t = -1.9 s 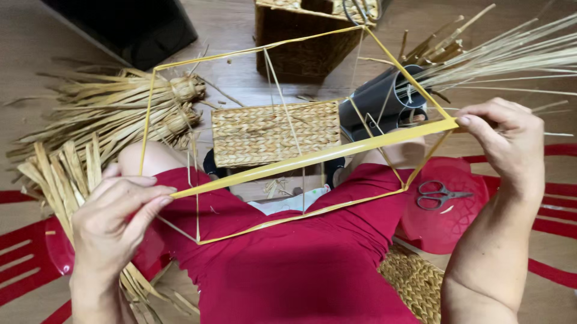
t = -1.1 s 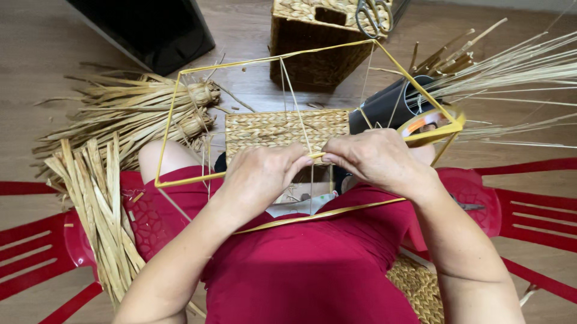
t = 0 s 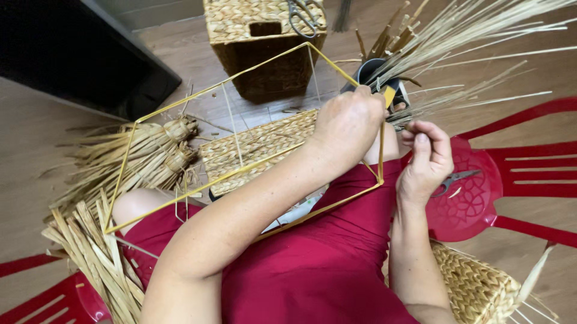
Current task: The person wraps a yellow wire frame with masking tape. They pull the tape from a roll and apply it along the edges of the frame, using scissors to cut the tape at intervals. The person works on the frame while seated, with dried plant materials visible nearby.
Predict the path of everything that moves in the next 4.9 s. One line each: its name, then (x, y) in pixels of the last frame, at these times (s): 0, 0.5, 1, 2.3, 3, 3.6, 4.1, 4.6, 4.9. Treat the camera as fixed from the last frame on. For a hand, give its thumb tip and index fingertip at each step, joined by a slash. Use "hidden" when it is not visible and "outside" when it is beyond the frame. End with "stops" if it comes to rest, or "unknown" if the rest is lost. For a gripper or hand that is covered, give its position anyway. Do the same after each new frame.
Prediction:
box-shaped wire frame with yellow tape: (257, 153) (261, 151) (257, 156) (256, 153) (256, 157) (252, 162) (252, 164) (245, 163) (245, 160)
roll of yellow tape: (388, 95) (397, 110) (406, 139) (404, 87) (426, 72) (407, 45) (413, 47) outside outside
large dark scissors with gray handles: (453, 179) (453, 179) (446, 180) (399, 161) (389, 158) (396, 132) (392, 127) (369, 81) (367, 88)
left hand: (380, 111)/(370, 110) (389, 122)/(371, 132) (393, 138)/(370, 131) (388, 114)/(389, 95) (384, 102)/(392, 81) (374, 88)/(376, 65) (380, 91)/(381, 63) (372, 34)/(373, 7) (322, 26)/(319, 11)
right hand: (423, 134)/(422, 124) (430, 177)/(446, 180) (423, 166)/(439, 178) (372, 164)/(384, 147) (366, 175)/(378, 145) (374, 150)/(390, 118) (374, 140)/(387, 110) (355, 93)/(373, 66) (356, 93)/(368, 70)

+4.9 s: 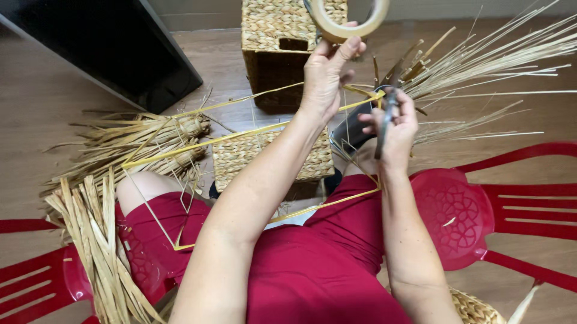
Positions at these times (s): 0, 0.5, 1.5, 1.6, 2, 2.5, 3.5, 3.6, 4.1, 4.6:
box-shaped wire frame with yellow tape: (261, 157) (268, 163) (226, 125) (211, 143) (221, 141) (217, 140) (218, 137) (216, 141) (237, 142) (273, 155)
roll of yellow tape: (348, 9) (321, 48) outside outside outside outside (67, 80) (48, 99) (130, 164) (164, 191)
large dark scissors with gray handles: (389, 103) (418, 103) (229, 70) (237, 112) (236, 197) (277, 160) (364, 133) (358, 122) (359, 101) (385, 141)
left hand: (355, 43)/(354, 30) (341, 57)/(338, 53) (8, 107)/(0, 95) (13, 90)/(5, 86) (155, 9)/outside (174, 19)/outside (112, 119)/(109, 99) (100, 136)/(93, 117) (148, 184)/(151, 174) (186, 206)/(181, 193)
right hand: (377, 109)/(391, 89) (397, 99)/(399, 93) (232, 107)/(199, 59) (236, 143)/(200, 103) (225, 220)/(203, 197) (260, 176)/(247, 157) (329, 146)/(334, 127) (310, 132)/(329, 109) (310, 114)/(327, 89) (342, 145)/(359, 128)

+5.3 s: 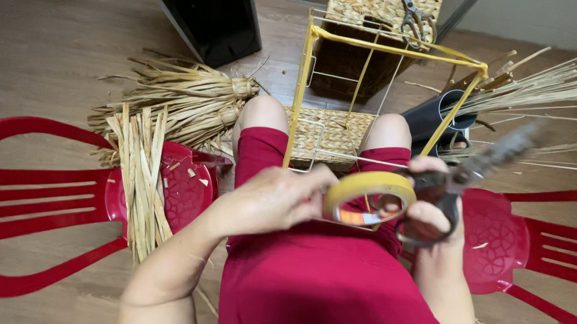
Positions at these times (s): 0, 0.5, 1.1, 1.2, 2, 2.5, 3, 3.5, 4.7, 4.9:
box-shaped wire frame with yellow tape: (374, 117) (374, 117) (374, 117) (374, 117) (371, 125) (372, 128) (370, 127) (363, 127) stops
roll of yellow tape: (370, 199) (388, 188) (404, 195) (433, 208) (420, 177) (410, 176) (412, 182) hidden (471, 190) (550, 165)
large dark scissors with gray handles: (460, 178) (483, 204) (503, 197) (531, 207) (471, 192) (465, 186) (473, 192) (475, 200) (413, 221) (444, 214)
left hand: (319, 214)/(327, 192) (302, 146)/(306, 144) (313, 161)/(312, 155) (312, 160)/(308, 155) (317, 164)/(311, 159) (378, 187)/(401, 165) (416, 187)/(405, 173) (428, 190)/(433, 177) (450, 177)/(455, 169) (500, 173)/(512, 161)
right hand: (412, 206)/(412, 161) (432, 210)/(444, 182) (467, 214)/(464, 183) (481, 220)/(486, 198) (439, 199)/(446, 173) (430, 192)/(441, 170) (433, 196)/(448, 174) (439, 202)/(468, 180) (410, 224)/(394, 213) (426, 209)/(425, 208)

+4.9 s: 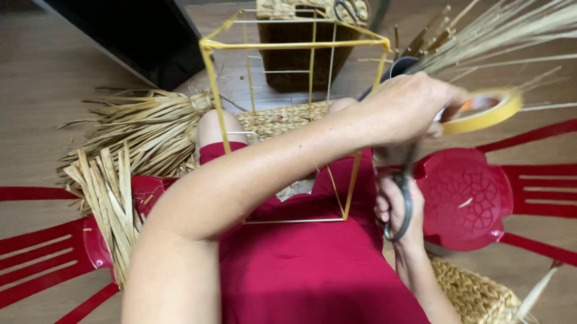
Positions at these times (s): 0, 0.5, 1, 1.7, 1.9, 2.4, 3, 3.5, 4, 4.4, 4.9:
box-shaped wire frame with yellow tape: (293, 117) (303, 120) (303, 119) (301, 119) (305, 116) (270, 108) (294, 65) (259, 62) stops
roll of yellow tape: (478, 111) (520, 83) (471, 90) (126, 117) (153, 135) (162, 133) (175, 100) (271, 191) (293, 161) (309, 150) (299, 157)
large dark scissors with gray handles: (404, 180) (411, 168) (399, 161) (386, 169) (387, 170) (397, 75) (383, 32) (337, 135) (361, 163) (380, 142) (369, 143)
left hand: (437, 130)/(445, 115) (503, 115)/(509, 86) (474, 119)/(475, 92) (169, 158)/(144, 149) (184, 168)/(164, 155) (174, 163)/(177, 145) (194, 130)/(183, 105) (248, 238)/(250, 222) (210, 150)/(208, 124) (205, 142)/(202, 135) (231, 156)/(236, 154)
right hand: (386, 180)/(386, 178) (387, 162)/(392, 154) (378, 154)/(380, 146) (357, 162)/(373, 151) (358, 161)/(375, 144) (351, 95)/(356, 52) (354, 44)/(359, 23) (300, 171)/(301, 124) (324, 187)/(326, 153) (340, 166)/(351, 134) (331, 166)/(340, 147)

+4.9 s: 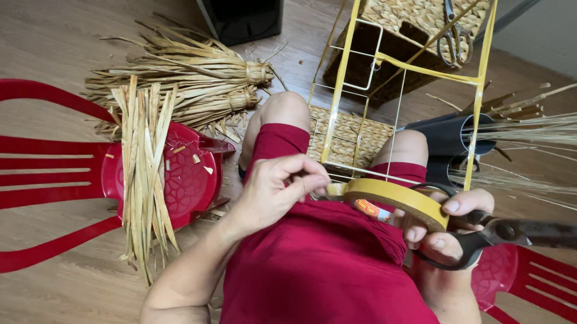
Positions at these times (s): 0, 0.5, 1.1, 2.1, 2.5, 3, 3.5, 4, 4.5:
box-shaped wire frame with yellow tape: (397, 95) (397, 95) (397, 95) (397, 95) (410, 95) (441, 98) (443, 101) (432, 110) (452, 110)
roll of yellow tape: (395, 204) (400, 198) (372, 188) (435, 209) (485, 213) (469, 195) (464, 195) (482, 205) (505, 210)
large dark scissors with gray handles: (496, 231) (507, 219) (463, 219) (521, 219) (549, 245) (529, 219) (526, 215) (529, 220) (546, 221)
left hand: (321, 174)/(324, 173) (322, 173)/(337, 182) (312, 155)/(304, 154) (329, 159)/(341, 155) (316, 163)/(321, 166) (340, 169)/(339, 143) (380, 190)/(404, 166) (459, 207)/(451, 202) (492, 219)/(503, 200)
right hand: (436, 234)/(449, 215) (445, 232)/(466, 197) (401, 227)/(418, 199) (470, 239)/(477, 210) (509, 246)/(526, 220) (483, 218)/(504, 197) (479, 210)/(501, 189) (485, 206)/(505, 184) (495, 216)/(528, 192)

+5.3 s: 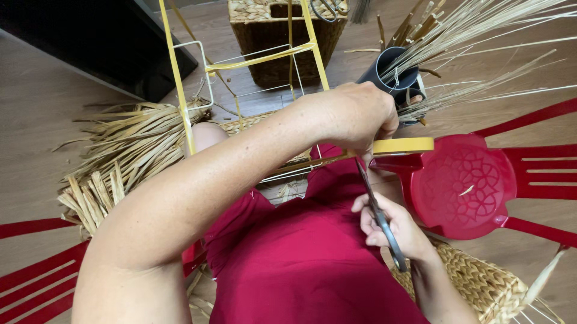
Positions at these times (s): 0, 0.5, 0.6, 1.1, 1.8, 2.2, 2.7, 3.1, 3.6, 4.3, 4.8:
box-shaped wire frame with yellow tape: (257, 90) (257, 90) (257, 90) (257, 90) (260, 85) (257, 84) (275, 105) (267, 106) (254, 114) (246, 88) (240, 88)
roll of yellow tape: (401, 146) (403, 145) (406, 137) (269, 11) (174, 155) (195, 125) (159, 36) (155, 69) (195, 173) (179, 186) (276, 264)
large dark scissors with gray handles: (376, 209) (367, 198) (367, 194) (408, 177) (336, 156) (352, 105) outside (384, 37) (363, 193) (370, 109) (333, 209)
left hand: (363, 163)/(374, 146) (363, 160)/(381, 141) (367, 155)/(388, 135) (254, 51)/(248, 14) (192, 177)/(183, 166) (211, 148)/(207, 138) (174, 46)/(177, 41) (171, 97)/(169, 85) (205, 192)/(203, 181) (194, 217)/(190, 201) (227, 282)/(240, 268)
right hand: (360, 242)/(353, 207) (349, 218)/(343, 187) (349, 211)/(345, 185) (369, 161)/(393, 151) (315, 159)/(323, 140) (321, 114)/(334, 93) (326, 7)/outside (357, 48)/(360, 32) (338, 204)/(336, 183) (350, 123)/(348, 103) (319, 237)/(305, 200)

